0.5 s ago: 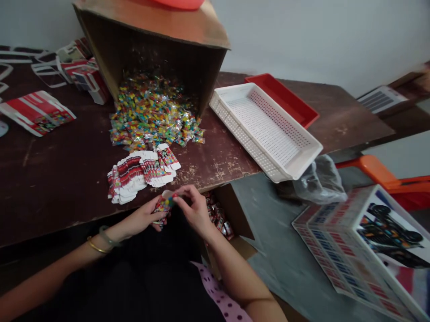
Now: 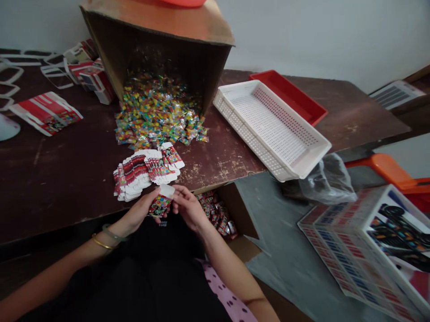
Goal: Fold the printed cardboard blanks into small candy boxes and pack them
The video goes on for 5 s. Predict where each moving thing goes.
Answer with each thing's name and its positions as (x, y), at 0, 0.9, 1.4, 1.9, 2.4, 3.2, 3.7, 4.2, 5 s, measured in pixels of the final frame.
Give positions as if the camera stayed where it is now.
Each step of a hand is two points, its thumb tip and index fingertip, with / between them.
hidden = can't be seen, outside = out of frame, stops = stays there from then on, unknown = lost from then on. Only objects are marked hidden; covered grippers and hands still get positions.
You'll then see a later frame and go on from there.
small printed candy box: (161, 204) (165, 201) (173, 215) hidden hidden hidden hidden hidden hidden
small printed candy box: hidden hidden hidden hidden hidden (178, 168) (171, 178) (165, 211) (167, 247)
left hand: (160, 189)/(170, 198) (168, 198)/(176, 197) (177, 209)/(185, 201) (165, 196)/(172, 193) (165, 195)/(172, 193) (182, 167)/(185, 162) (181, 180)/(185, 178) (177, 209)/(179, 206) (170, 234)/(174, 235)
right hand: (173, 195)/(171, 188) (170, 194)/(163, 189) (187, 207)/(181, 200) (178, 165)/(174, 162) (167, 161)/(174, 152) (189, 171)/(187, 161) (176, 186)/(175, 170) (172, 205)/(172, 205) (175, 237)/(171, 232)

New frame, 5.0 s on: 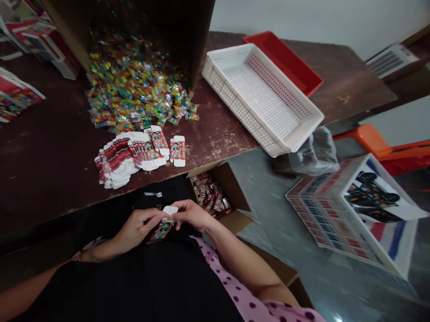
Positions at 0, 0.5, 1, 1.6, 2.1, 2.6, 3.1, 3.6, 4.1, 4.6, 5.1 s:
small printed candy box: (162, 228) (156, 230) (136, 232) (159, 183) (159, 191) (152, 189) (154, 185) (196, 195) hidden hidden hidden
small printed candy box: (178, 150) (178, 150) (178, 150) (178, 150) (178, 150) (178, 150) (178, 150) (178, 150) (179, 148) (167, 162) (163, 191)
clear packet of colorful candy: (192, 116) (192, 116) (194, 108) (187, 177) (167, 173) hidden hidden hidden hidden hidden hidden
left hand: (164, 216)/(169, 216) (160, 223)/(170, 207) (133, 235)/(143, 227) (165, 181)/(168, 174) (165, 191)/(170, 181) (151, 175)/(164, 185) (158, 178)/(167, 179) (167, 186)/(176, 176) (168, 178)/(174, 177) (174, 160)/(179, 159) (177, 195)/(177, 193)
right hand: (169, 219)/(166, 214) (162, 221)/(154, 217) (192, 122)/(191, 109) (188, 177)/(186, 176) (169, 175)/(170, 176) (162, 181)/(158, 178) (160, 180)/(152, 174) (186, 183)/(181, 179) (179, 154)/(179, 152) (175, 174)/(168, 167) (168, 189)/(172, 189)

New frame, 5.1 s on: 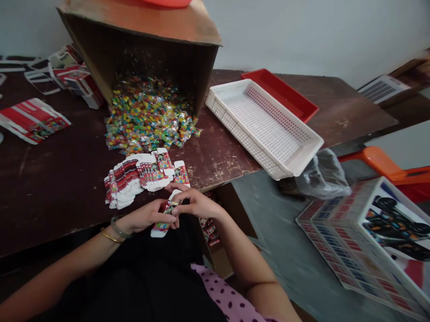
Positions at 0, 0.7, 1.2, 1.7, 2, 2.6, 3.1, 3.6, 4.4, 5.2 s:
small printed candy box: (165, 216) (169, 224) (159, 255) (150, 260) (143, 253) (150, 209) (156, 216) (156, 211) hidden hidden
small printed candy box: (181, 174) (181, 174) (181, 174) (181, 174) (181, 174) (181, 174) (181, 174) (181, 174) (180, 175) (174, 186)
left hand: (178, 220)/(178, 217) (169, 217)/(168, 206) (159, 240)/(162, 235) (151, 246)/(165, 229) (152, 242)/(163, 215) (154, 210)/(160, 194) (162, 218)/(168, 203) (161, 207)/(169, 203) (168, 205)/(175, 201) (174, 185)/(177, 183)
right hand: (170, 213)/(174, 213) (175, 213)/(174, 213) (160, 242)/(158, 238) (157, 249)/(149, 241) (165, 190)/(159, 188) (169, 187)/(167, 188) (161, 201)/(164, 201) (160, 207)/(155, 202) (188, 191)/(184, 180) (189, 190)/(182, 187)

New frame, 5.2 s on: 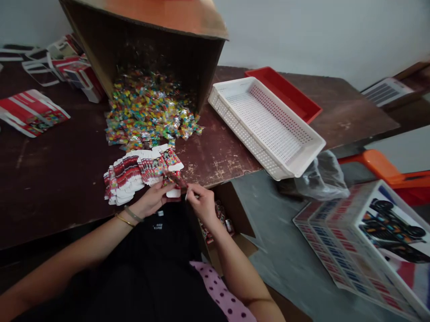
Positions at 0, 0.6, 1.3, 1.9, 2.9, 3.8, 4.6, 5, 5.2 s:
small printed candy box: (174, 183) (157, 195) (163, 211) (160, 246) (146, 255) (149, 251) (136, 234) (117, 252) (119, 211)
clear packet of colorful candy: hidden hidden hidden hidden hidden hidden hidden (186, 131) (187, 143)
left hand: (174, 183)/(178, 181) (165, 194)/(171, 184) (170, 211)/(167, 213) (161, 234)/(169, 232) (154, 248)/(161, 246) (156, 250)/(158, 253) (149, 228)/(155, 218) (114, 263)/(123, 248) (132, 212)/(141, 209)
right hand: (189, 189)/(182, 185) (170, 203)/(163, 195) (168, 210)/(165, 210) (175, 221)/(169, 227) (152, 234)/(150, 232) (160, 242)/(153, 240) (176, 173)/(172, 170) (185, 141)/(182, 135) (194, 144)/(192, 144)

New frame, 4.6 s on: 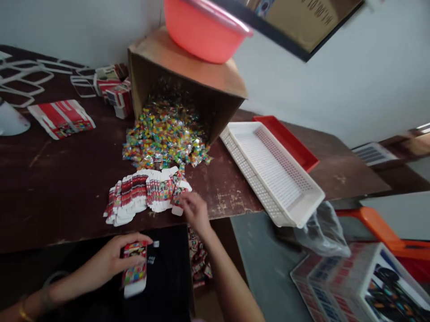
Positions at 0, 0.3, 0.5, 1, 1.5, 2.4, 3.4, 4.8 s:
small printed candy box: (135, 267) (111, 284) (126, 236) (159, 214) (158, 230) (156, 232) hidden hidden
small printed candy box: (180, 196) (180, 196) (180, 196) (180, 196) (180, 196) (180, 196) (156, 226) (147, 288)
clear packet of colorful candy: hidden (197, 159) (196, 170) (164, 210) hidden hidden hidden hidden
left hand: (146, 260)/(153, 247) (99, 299)/(112, 279) (135, 237)/(142, 234) (170, 223)/(169, 216) (164, 223)/(168, 227) (162, 231)/(171, 224) (168, 230)/(168, 227) (151, 268)/(153, 266)
right hand: (183, 200)/(179, 195) (195, 168)/(193, 161) (204, 173)/(200, 172) (170, 205)/(166, 206) (163, 228)/(163, 218) (166, 223)/(160, 214) (164, 233)/(162, 221) (161, 264)/(154, 278)

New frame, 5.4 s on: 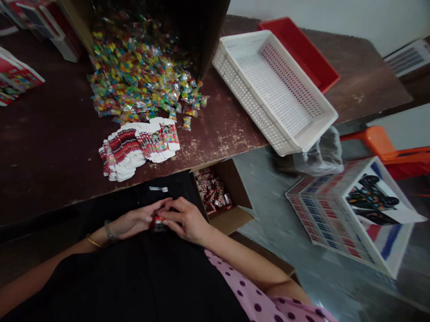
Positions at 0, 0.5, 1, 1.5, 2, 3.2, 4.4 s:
small printed candy box: (159, 222) (157, 203) (121, 203) (155, 185) (156, 190) hidden hidden
small printed candy box: (171, 134) (171, 134) (171, 134) (171, 134) (171, 134) (169, 135) (161, 186)
clear packet of colorful candy: (187, 123) (187, 123) (191, 146) (155, 176) hidden hidden hidden
left hand: (158, 218)/(173, 202) (160, 196)/(167, 190) (125, 207)/(132, 199) (163, 189)/(167, 176) (155, 174)/(167, 185) (167, 184)/(176, 179) (168, 186)/(167, 184)
right hand: (164, 223)/(156, 215) (171, 190)/(169, 173) (187, 168)/(187, 152) (158, 173)/(157, 173) (166, 179)/(159, 177) (181, 156)/(173, 142) (162, 181)/(162, 177)

